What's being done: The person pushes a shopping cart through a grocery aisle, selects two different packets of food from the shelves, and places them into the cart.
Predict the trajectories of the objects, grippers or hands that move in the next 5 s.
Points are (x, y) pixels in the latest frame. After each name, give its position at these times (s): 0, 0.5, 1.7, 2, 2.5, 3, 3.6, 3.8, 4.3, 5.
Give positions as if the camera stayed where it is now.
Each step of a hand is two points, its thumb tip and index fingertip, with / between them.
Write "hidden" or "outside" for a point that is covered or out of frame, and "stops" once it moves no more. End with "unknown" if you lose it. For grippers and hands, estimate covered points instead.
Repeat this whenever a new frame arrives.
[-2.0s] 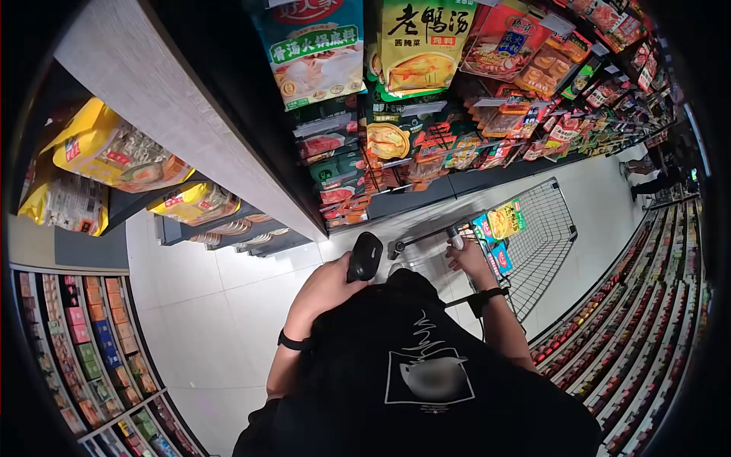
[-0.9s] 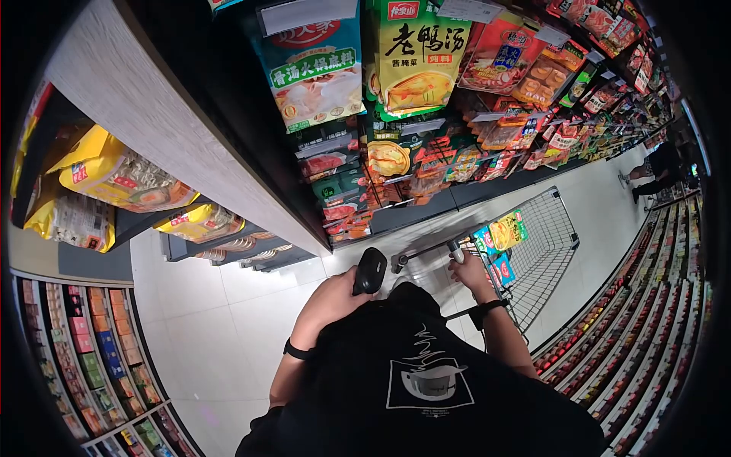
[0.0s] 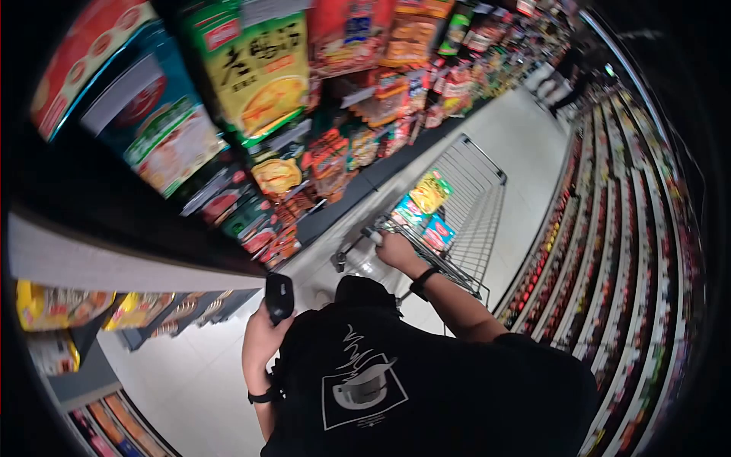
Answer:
metal shopping cart: (452, 217) (455, 212) (438, 218) (442, 223) (457, 229) (463, 254) (457, 266) (456, 266) (464, 247) (464, 211)
black computer mouse: (279, 297) (286, 288) (268, 310) (280, 305) (343, 300) (389, 334) (386, 376) (399, 371) (403, 339) (381, 265)
left hand: (294, 314)/(280, 302) (299, 306)/(288, 296) (282, 330)/(269, 316) (295, 324)/(282, 311) (349, 321)/(341, 301) (392, 355)/(387, 335) (392, 397)/(383, 376) (401, 392)/(394, 371) (406, 360)/(399, 344) (384, 284)/(375, 271)
right hand: (380, 246)/(380, 237) (374, 245)/(377, 238) (361, 246)/(367, 240) (361, 256)/(365, 238) (427, 308)/(436, 305) (437, 327)/(441, 326) (433, 332)/(436, 332) (434, 332)/(437, 332) (439, 324)/(442, 325) (462, 299)/(465, 300)

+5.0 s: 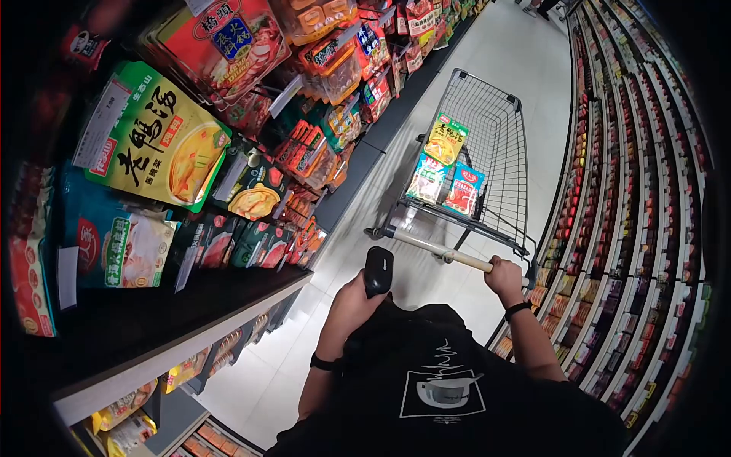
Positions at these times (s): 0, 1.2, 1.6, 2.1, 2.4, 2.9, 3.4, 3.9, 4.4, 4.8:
metal shopping cart: (471, 166) (542, 140) (550, 126) (542, 108) (531, 95) (517, 80) (513, 71) (518, 48) (514, 41) (508, 45)
black computer mouse: (378, 271) (517, 206) (542, 209) (538, 187) (513, 144) (464, 89) (461, 64) (473, 51) (467, 55) (420, 61)
left hand: (385, 291)/(374, 278) (523, 227)/(516, 209) (546, 231)/(541, 211) (542, 205)/(536, 187) (520, 161)/(512, 150) (475, 101)/(463, 95) (473, 72)/(460, 69) (488, 60)/(470, 54) (480, 65)/(464, 56) (439, 64)/(425, 66)
right hand: (490, 268)/(493, 266) (542, 222)/(546, 221) (541, 192)/(543, 191) (541, 165)/(544, 165) (541, 154)/(544, 155) (539, 138)/(542, 141) (533, 129)/(538, 132) (519, 91)/(512, 86) (493, 77)/(489, 74) (475, 75)/(480, 75)

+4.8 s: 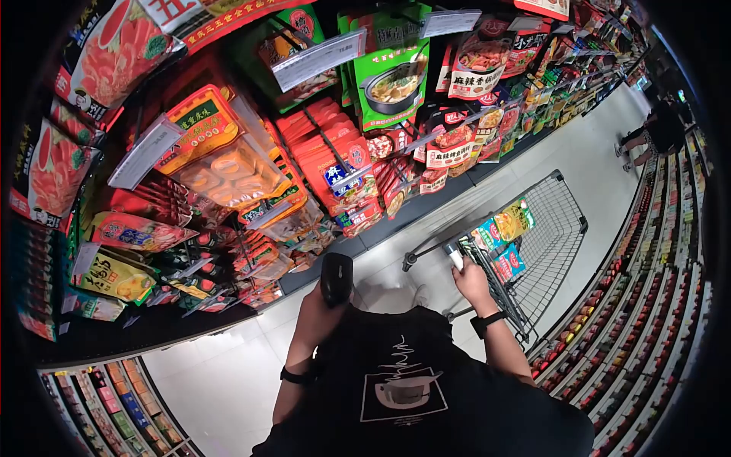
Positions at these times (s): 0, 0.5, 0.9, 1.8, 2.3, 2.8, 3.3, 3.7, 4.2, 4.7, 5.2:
black computer mouse: (336, 279) (341, 270) (338, 275) (336, 278) (338, 276) (331, 280) (331, 278) (334, 277) (325, 283) (331, 284) (319, 288)
left hand: (353, 295)/(342, 284) (355, 290)/(347, 274) (353, 291)/(343, 277) (355, 291)/(345, 284) (359, 290)/(349, 286) (352, 291)/(344, 289) (352, 289)/(343, 287) (355, 290)/(347, 282) (346, 295)/(336, 289) (350, 299)/(339, 290) (338, 304)/(328, 294)
right hand: (453, 268)/(462, 269) (455, 270)/(465, 271) (456, 268)/(465, 270) (454, 268)/(463, 267) (453, 271)/(459, 267) (456, 272)/(460, 268) (456, 266)/(459, 265) (457, 267)/(461, 265) (456, 269)/(462, 264) (450, 273)/(463, 262) (414, 226)/(418, 219)

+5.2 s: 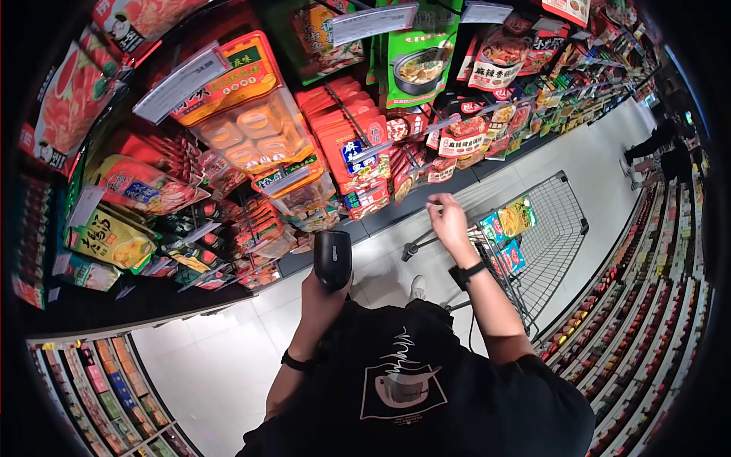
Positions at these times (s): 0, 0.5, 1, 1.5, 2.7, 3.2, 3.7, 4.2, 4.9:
black computer mouse: (332, 259) (322, 265) (321, 263) (322, 265) (336, 257) (387, 240) (450, 235) (470, 247) (445, 279)
red seasoning packet with blue label: (361, 155) (361, 155) (359, 155) (361, 165) (390, 208) (495, 240) (541, 266) (523, 257) (533, 243)
left hand: (351, 277)/(341, 266) (340, 276)/(330, 275) (340, 276)/(332, 276) (341, 275)/(333, 274) (355, 270)/(346, 264) (401, 260)/(392, 255) (456, 256)/(452, 250) (477, 269)/(473, 262) (454, 297)/(448, 293)
right hand: (428, 206)/(432, 200) (384, 171)/(396, 159) (380, 174)/(392, 175) (383, 173)/(381, 170) (417, 212)/(409, 205) (514, 257)/(510, 249) (547, 276)/(545, 271) (535, 258)/(535, 256) (533, 285)/(531, 281)

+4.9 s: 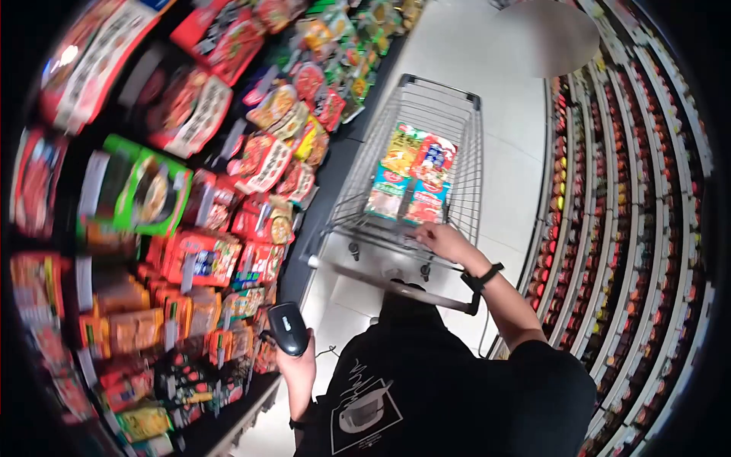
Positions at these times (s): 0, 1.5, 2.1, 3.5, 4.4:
metal shopping cart: (417, 183) (428, 192) (425, 195) (426, 182) (441, 130)
black computer mouse: (288, 328) (367, 397) (363, 400) (298, 397) (417, 272)
left hand: (310, 334)/(303, 334) (388, 401)/(380, 400) (383, 407)/(370, 401) (312, 408)/(306, 400) (432, 292)/(421, 277)
right hand: (419, 238)/(419, 233) (409, 305)/(422, 297) (424, 301)/(428, 292) (443, 286)/(449, 277) (464, 218)/(462, 209)

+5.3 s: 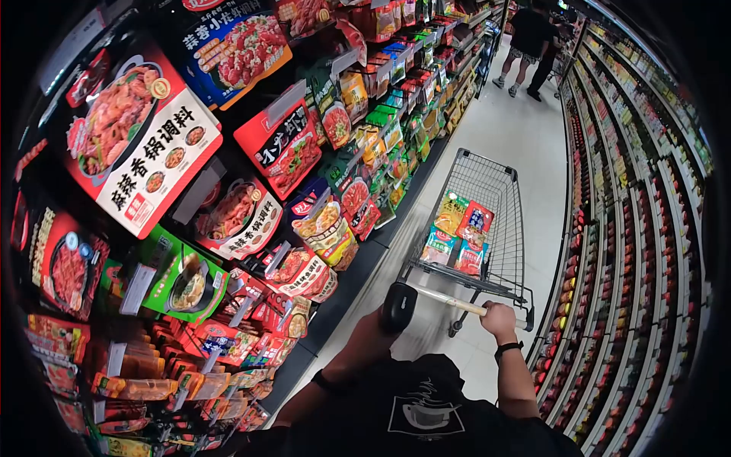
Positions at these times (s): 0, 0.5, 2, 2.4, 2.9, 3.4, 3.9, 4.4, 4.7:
metal shopping cart: (474, 232) (482, 204) (499, 199) (504, 199) (509, 194) (506, 195) (506, 195) (576, 210) (576, 210)
black computer mouse: (397, 307) (420, 266) (408, 362) (403, 368) (427, 349) (426, 363) (422, 360) (416, 370) hidden
left hand: (404, 326)/(399, 313) (427, 285)/(419, 269) (429, 366)/(416, 367) (425, 364)/(416, 369) (449, 345)/(437, 350) (448, 359)/(436, 363) (444, 357)/(432, 361) (438, 366)/(428, 372) (431, 374)/(420, 378)
right hand: (485, 314)/(486, 310) (494, 283)/(495, 280) (484, 243)/(487, 240) (478, 245)/(484, 242) (477, 244)/(484, 242) (475, 240)/(480, 239) (475, 240)/(480, 238) (479, 258)/(476, 254) (623, 399)/(611, 381)

